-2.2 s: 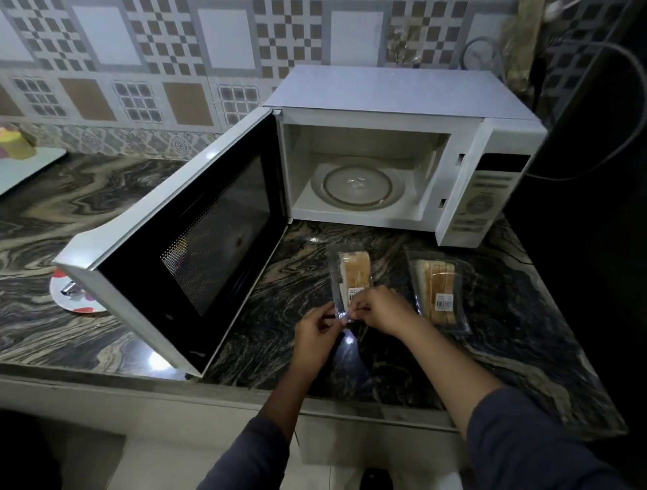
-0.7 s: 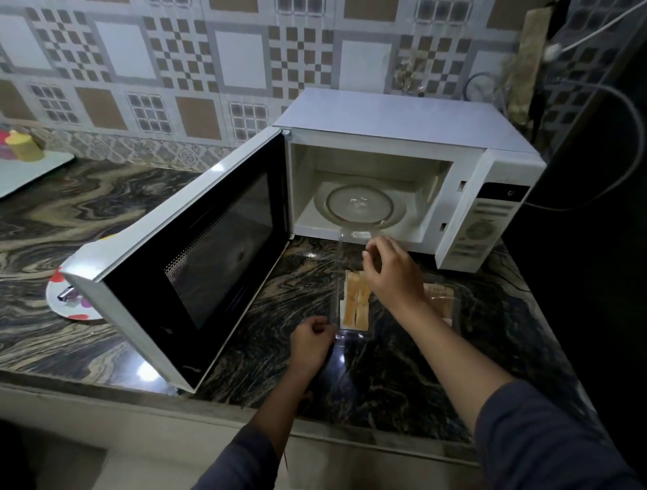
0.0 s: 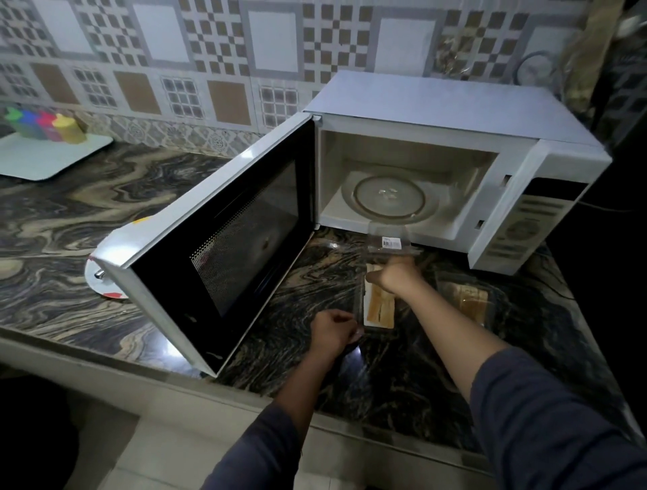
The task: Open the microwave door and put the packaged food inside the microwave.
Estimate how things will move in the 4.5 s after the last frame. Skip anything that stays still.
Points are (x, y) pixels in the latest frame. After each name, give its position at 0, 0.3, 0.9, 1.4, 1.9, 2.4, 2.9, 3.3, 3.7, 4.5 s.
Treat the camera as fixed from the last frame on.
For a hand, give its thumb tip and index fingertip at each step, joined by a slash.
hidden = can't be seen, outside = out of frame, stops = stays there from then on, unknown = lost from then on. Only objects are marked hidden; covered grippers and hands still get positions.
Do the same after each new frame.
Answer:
clear plastic sandwich container: (376, 301) (376, 303) (379, 276) (379, 276) (379, 276) (379, 276) (379, 276) (376, 299) (376, 309) (373, 311)
triangular sandwich: (379, 301) (387, 317) (437, 276) (430, 210) (408, 195) (407, 185) (408, 190) stops
left hand: (354, 327)/(357, 322) (355, 322)/(358, 319) (344, 281)/(352, 284) (341, 261)/(338, 251) (350, 247)/(343, 235) (347, 251)/(342, 238) (338, 284)/(344, 283) (354, 318)/(351, 315) (351, 340)/(351, 335) (359, 350)/(354, 342)
right hand: (364, 272)/(384, 268) (376, 293)/(391, 285) (428, 252)/(446, 251) (423, 190)/(438, 195) (401, 169)/(412, 171) (397, 183)/(421, 176) (392, 274)/(408, 259) (391, 322)/(393, 330) (388, 343)/(391, 345) (384, 349)/(384, 350)

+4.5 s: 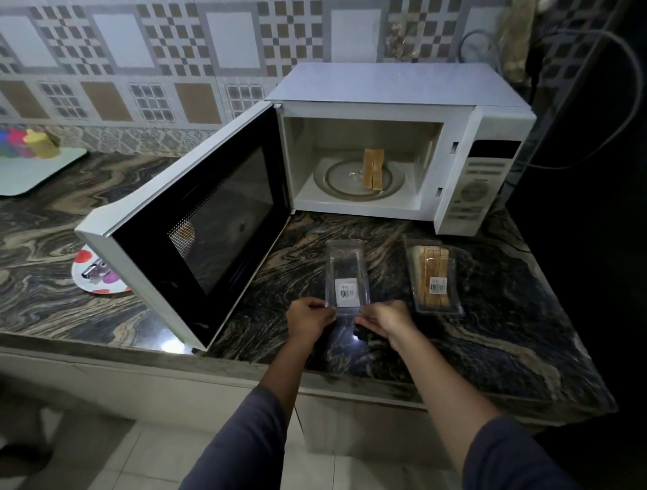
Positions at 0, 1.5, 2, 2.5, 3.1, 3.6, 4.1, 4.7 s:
clear plastic sandwich container: (434, 276) (434, 276) (435, 274) (437, 274) (446, 280) (436, 282) stops
triangular sandwich: (432, 274) (432, 274) (432, 274) (432, 274) (432, 274) (432, 281) (438, 279) (469, 312)
left hand: (338, 314)/(333, 308) (420, 316)/(423, 308) (429, 314)/(430, 309) (427, 318)/(422, 309) (428, 317)/(423, 309) (422, 312)/(423, 310) (421, 313)/(418, 308) (420, 310)/(418, 304)
right hand: (360, 311)/(360, 312) (441, 306)/(431, 295) (436, 303)/(430, 305) (439, 303)/(439, 312) (466, 212)/(462, 215) (424, 251)/(453, 240) (428, 259)/(440, 256) (468, 296)/(479, 289)

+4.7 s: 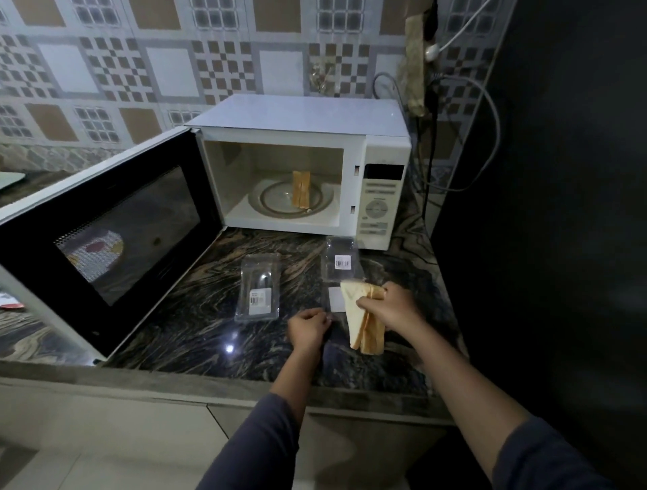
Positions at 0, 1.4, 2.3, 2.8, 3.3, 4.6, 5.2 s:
triangular sandwich: (365, 317) (282, 212) (269, 195) (273, 187) stops
left hand: (325, 318)/(325, 312) (218, 300)/(217, 286) (246, 255)/(248, 247) (245, 256)/(248, 247) (244, 253)/(247, 241) (239, 317)/(243, 316) (237, 319)/(241, 319)
right hand: (356, 302)/(372, 296) (275, 195)/(294, 195) (260, 182)/(279, 181) (265, 195)/(278, 174) (271, 195)/(286, 176) (277, 316)/(275, 315) (272, 316)/(272, 318)

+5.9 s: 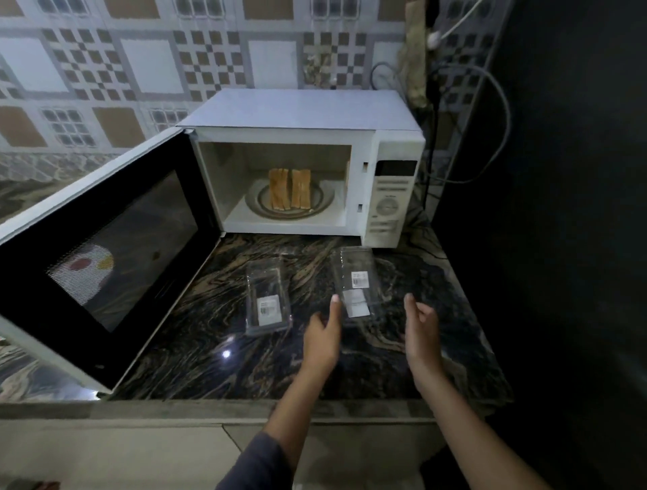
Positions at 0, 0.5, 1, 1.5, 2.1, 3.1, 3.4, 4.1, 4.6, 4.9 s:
white microwave door with dark window: (126, 251) (126, 251) (126, 251) (126, 251) (126, 251) (126, 251) (126, 251) (126, 251) (126, 251) (146, 253)
clear plastic sandwich container: (268, 297) (268, 297) (268, 297) (268, 290) (278, 289) (274, 77) (284, 94) stops
clear plastic sandwich container: (356, 285) (357, 294) (356, 296) (354, 296) (354, 290) (349, 72) (342, 89) (347, 91) stops
left hand: (339, 294)/(333, 316) (343, 326)/(345, 329) (342, 331)/(344, 332) (284, 290)/(252, 271) (299, 299)/(266, 283) (296, 78)/(250, 54) (304, 90)/(259, 64) (206, 33)/(192, 25) outside outside
right hand: (405, 295)/(404, 305) (380, 326)/(379, 328) (383, 331)/(378, 333) (351, 285)/(381, 267) (336, 299)/(372, 277) (326, 66)/(376, 27) (322, 84)/(358, 52) (264, 61)/(282, 36) outside outside

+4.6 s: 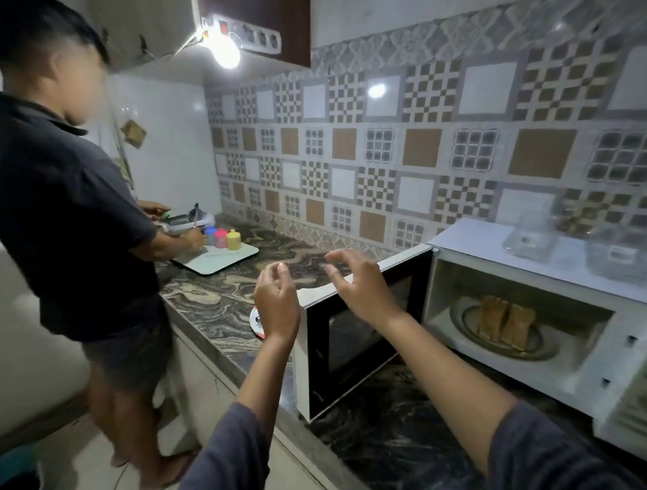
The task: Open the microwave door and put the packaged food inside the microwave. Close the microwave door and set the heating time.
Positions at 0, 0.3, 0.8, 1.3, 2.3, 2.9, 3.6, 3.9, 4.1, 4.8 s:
white microwave door with dark window: (366, 328) (369, 328) (446, 350) (484, 330) (488, 320) (501, 323) (508, 321) stops
left hand: (280, 266)/(292, 268) (295, 311)/(309, 310) (453, 398)/(467, 395) (589, 397)/(594, 399) (609, 373)/(603, 385) (612, 374)/(604, 387) (609, 370)/(601, 386) (608, 371)/(605, 389) (610, 372)/(602, 387) (615, 374)/(601, 388)
right hand: (328, 266)/(324, 259) (305, 303)/(305, 301) (471, 364)/(475, 357) (612, 348)/(626, 334) (639, 318)/outside outside outside outside (637, 418)/outside (640, 422)/outside

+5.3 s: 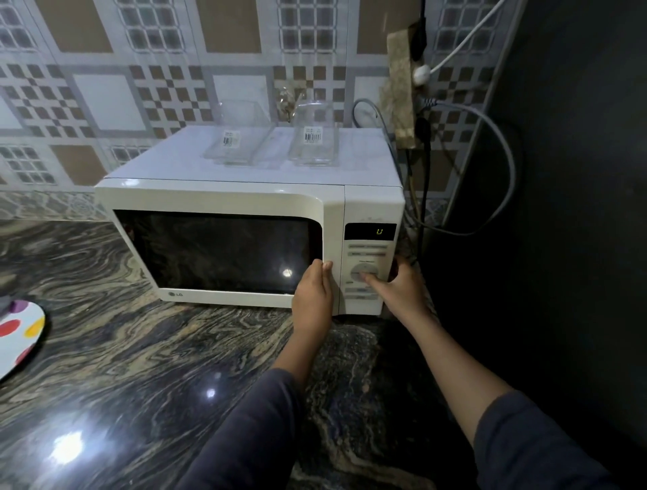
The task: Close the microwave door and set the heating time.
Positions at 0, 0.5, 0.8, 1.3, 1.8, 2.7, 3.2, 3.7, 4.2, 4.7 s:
left hand: (327, 264)/(327, 281) (316, 299)/(324, 288) (313, 342)/(302, 318) (311, 345)/(302, 317) (311, 345)/(303, 318) (311, 344)/(303, 318) (310, 346)/(302, 318) (310, 347)/(302, 318) (313, 301)/(308, 295) (326, 246)/(330, 260)
right hand: (360, 274)/(378, 259) (366, 288)/(377, 279) (350, 336)/(367, 321) (344, 348)/(356, 321) (344, 348)/(356, 320) (341, 346)/(354, 323) (360, 307)/(384, 290) (360, 300)/(384, 281) (373, 265)/(389, 254) (366, 209)/(371, 188)

